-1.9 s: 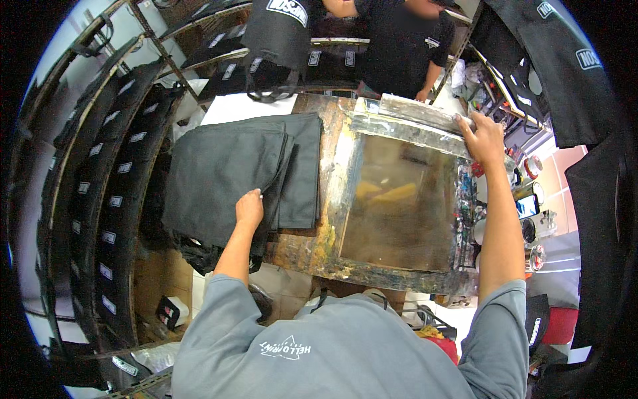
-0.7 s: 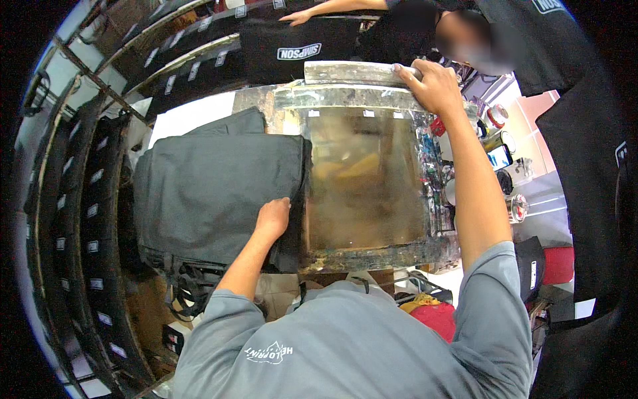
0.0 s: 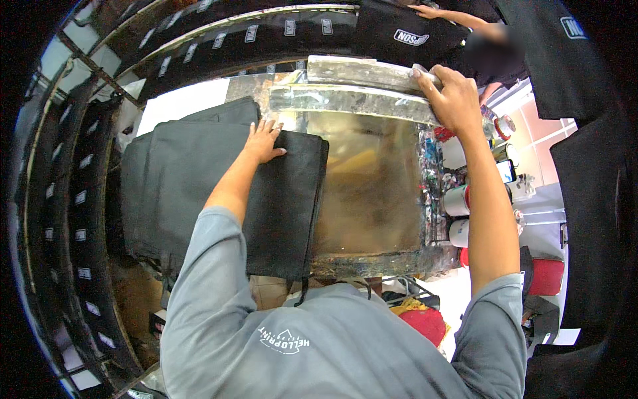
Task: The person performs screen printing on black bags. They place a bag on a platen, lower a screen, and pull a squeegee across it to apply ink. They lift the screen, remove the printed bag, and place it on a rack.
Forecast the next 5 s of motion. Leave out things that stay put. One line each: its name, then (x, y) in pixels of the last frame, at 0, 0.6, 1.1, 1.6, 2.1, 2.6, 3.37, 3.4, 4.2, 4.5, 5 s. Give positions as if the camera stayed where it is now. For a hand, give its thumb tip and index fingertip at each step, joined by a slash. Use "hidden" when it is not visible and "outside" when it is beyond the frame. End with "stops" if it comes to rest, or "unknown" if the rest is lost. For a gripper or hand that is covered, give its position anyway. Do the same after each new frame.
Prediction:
screen printing frame: (357, 102) (355, 98) (363, 99) (366, 103) (360, 99) (358, 93) (363, 96) (366, 95) (368, 136) (357, 148) (355, 146)
wooden squeegee: (371, 74) (371, 73) (372, 68) (380, 69) (373, 64) (370, 61) (374, 64) (377, 64) (365, 145) (354, 165) (354, 189)
black tote bag: (244, 199) (247, 202) (307, 180) (321, 181) (335, 182) (349, 183) (354, 185) (356, 184) (362, 224) stops
left hand: (282, 151)/(281, 124) (285, 157)/(279, 144) (358, 133)/(354, 121) unknown
right hand: (417, 75)/(434, 81) (417, 74)/(438, 85) (416, 69)/(438, 76) (414, 67)/(438, 77) (417, 65)/(438, 73) (416, 62)/(438, 75) (413, 64)/(433, 72) (412, 64)/(432, 72) (391, 155)/(415, 140) (384, 176)/(391, 157) (389, 198)/(390, 181)

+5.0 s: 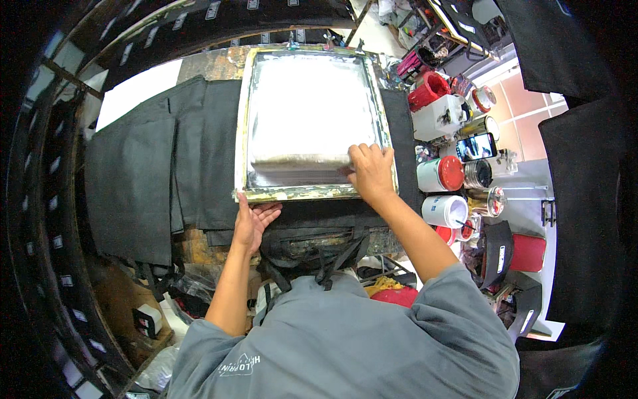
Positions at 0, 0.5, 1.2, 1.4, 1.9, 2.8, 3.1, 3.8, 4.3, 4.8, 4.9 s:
screen printing frame: (312, 118) (313, 128) (315, 125) (315, 125) (315, 125) (315, 125) (313, 124) (321, 111) (332, 73) (358, 70) (358, 67)
wooden squeegee: (311, 165) (307, 99) (308, 102) (310, 107) (311, 136) (311, 173) (311, 182) (314, 151) (342, 51) (355, 41) (356, 40)
left hand: (237, 193)/(265, 193) (224, 196)/(260, 200) (291, 106)/(278, 85) (293, 110)/(276, 101) (293, 145)/(274, 137) (276, 210)/(258, 174) (266, 211)/(231, 170) (263, 176)/(201, 133) (335, 100)/(326, 26) (338, 85)/(325, 18) (336, 87)/(322, 19)
right hand: (352, 174)/(352, 155) (333, 112)/(338, 93) (339, 109)/(343, 98) (343, 114)/(343, 105) (342, 146)/(344, 135) (338, 182)/(342, 166) (336, 190)/(339, 172) (344, 155)/(368, 136) (366, 51)/(385, 41) (401, 198)/(417, 193) (394, 192)/(411, 188)

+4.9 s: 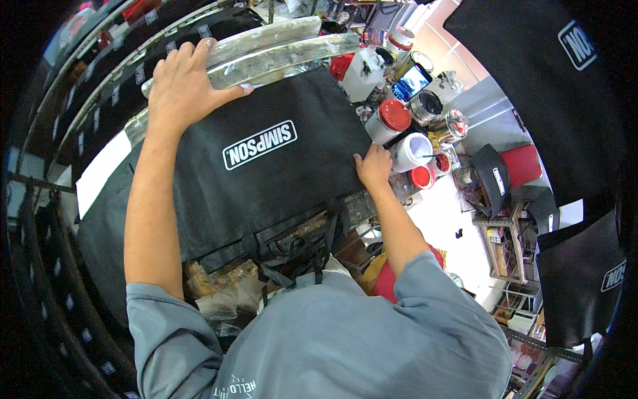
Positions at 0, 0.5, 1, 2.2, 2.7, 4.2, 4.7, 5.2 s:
screen printing frame: (259, 64) (252, 64) (249, 63) (246, 54) (245, 52) (251, 34) (256, 58) (236, 88)
wooden squeegee: (239, 44) (233, 43) (234, 41) (233, 34) (230, 33) (242, 17) (244, 38) (230, 63)
black tote bag: (265, 165) (264, 163) (273, 169) (258, 168) (259, 167) (428, 271) (453, 264) (453, 264)
left hand: (241, 88)/(208, 43) (244, 86)/(208, 40) (237, 81)/(204, 34) (242, 75)/(208, 31) (240, 72)/(206, 29) (209, 54)/(183, 18) (230, 79)/(197, 33) (247, 104)/(210, 34)
right hand: (356, 157)/(371, 147) (359, 153)/(373, 142) (348, 142)/(346, 124) (346, 144)/(342, 127) (344, 138)/(344, 131) (489, 282)/(492, 274) (463, 235)/(468, 229) (217, 77)/(234, 53)

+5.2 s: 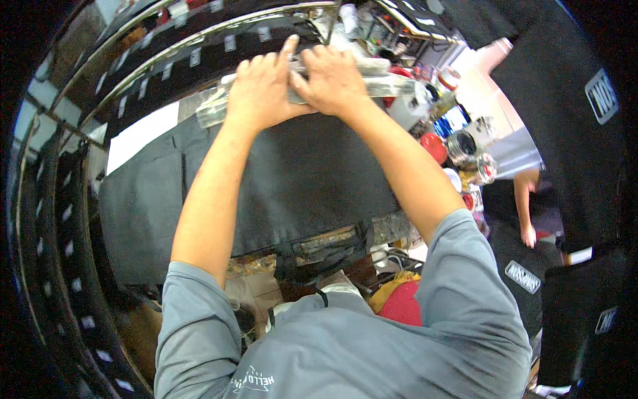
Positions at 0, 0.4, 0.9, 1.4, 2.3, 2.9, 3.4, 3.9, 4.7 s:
screen printing frame: (304, 92) (287, 65) (288, 61) (298, 87) (301, 136) (302, 138) (302, 138) (302, 138) (302, 130)
wooden squeegee: (304, 68) (295, 43) (295, 39) (302, 60) (302, 140) (296, 124) (301, 141) (306, 177) (308, 174)
black tote bag: (299, 180) (308, 170) (307, 168) (302, 156) stops
left hand: (311, 108)/(294, 37) (325, 206)/(303, 175) (320, 205)/(298, 172) (257, 160)/(260, 134) (236, 207)/(260, 213) (278, 132)/(263, 121) (281, 150)/(266, 144) (288, 186)/(272, 178) (261, 212)/(239, 192)
right hand: (290, 77)/(308, 60) (284, 43)/(311, 38) (281, 39)/(311, 34) (287, 66)/(314, 58) (309, 143)/(302, 134) (307, 128)/(303, 120) (327, 143)/(323, 136) (337, 177)/(333, 168) (330, 181)/(331, 161)

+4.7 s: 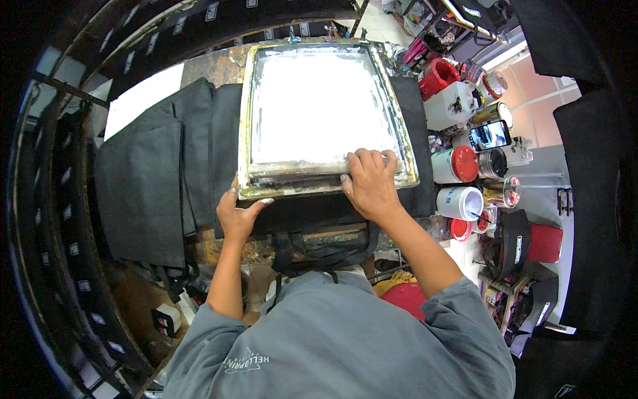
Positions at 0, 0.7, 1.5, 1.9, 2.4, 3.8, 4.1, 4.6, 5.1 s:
screen printing frame: (321, 113) (340, 47) (356, 37) (354, 39) (371, 27) (331, 50) (331, 52) (317, 25) (317, 75)
wooden squeegee: (321, 169) (337, 17) (349, 12) (348, 11) (374, 3) (330, 23) (336, 21) outside (324, 40)
black tote bag: (314, 212) (314, 212) (319, 162) (384, 215) (441, 322) (508, 369) hidden hidden hidden
black tote bag: hidden hidden hidden hidden (326, 162) (326, 162) (326, 162) (321, 151) (323, 212)
left hand: (264, 200)/(240, 176) (335, 63)/outside (344, 57)/outside (345, 50)/outside (331, 29)/outside (331, 61)/(296, 14) (352, 84)/(325, 14) (352, 207)/(340, 167) (226, 158)/(263, 109)
right hand: (346, 180)/(350, 157) (394, 84)/(423, 60) (415, 168)/(422, 166) (494, 292)/(503, 287) outside/(495, 398) (335, 18)/outside (317, 20)/(336, 14) outside (308, 44)/(337, 30)

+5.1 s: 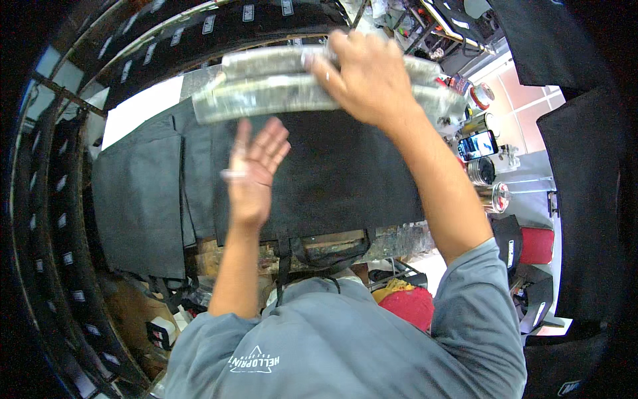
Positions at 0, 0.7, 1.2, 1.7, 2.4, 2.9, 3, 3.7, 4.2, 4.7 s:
screen printing frame: (319, 95) (317, 128) (315, 137) (317, 135) (317, 135) (317, 135) (319, 135) (327, 89) (330, 61) (350, 55)
wooden squeegee: (327, 62) (326, 175) (312, 111) (313, 117) (316, 159) (321, 192) (320, 197) (332, 63) (335, 40) (356, 32)
left hand: (235, 172)/(267, 126) (235, 208)/(268, 207) (237, 205)/(268, 215) (294, 122)/(278, 111) (291, 168)/(278, 159) (277, 216)/(249, 182) (269, 220)/(245, 195) (329, 123)/(301, 34) (328, 90)/(296, 22) (329, 80)/(298, 13)
right hand: (313, 66)/(339, 52) (341, 178)/(336, 163) (322, 117)/(319, 102) (328, 123)/(324, 116) (347, 158)/(345, 155) (343, 192)/(340, 176) (341, 201)/(339, 185) (351, 60)/(376, 62) (357, 27)/(382, 42) (389, 177)/(410, 168)

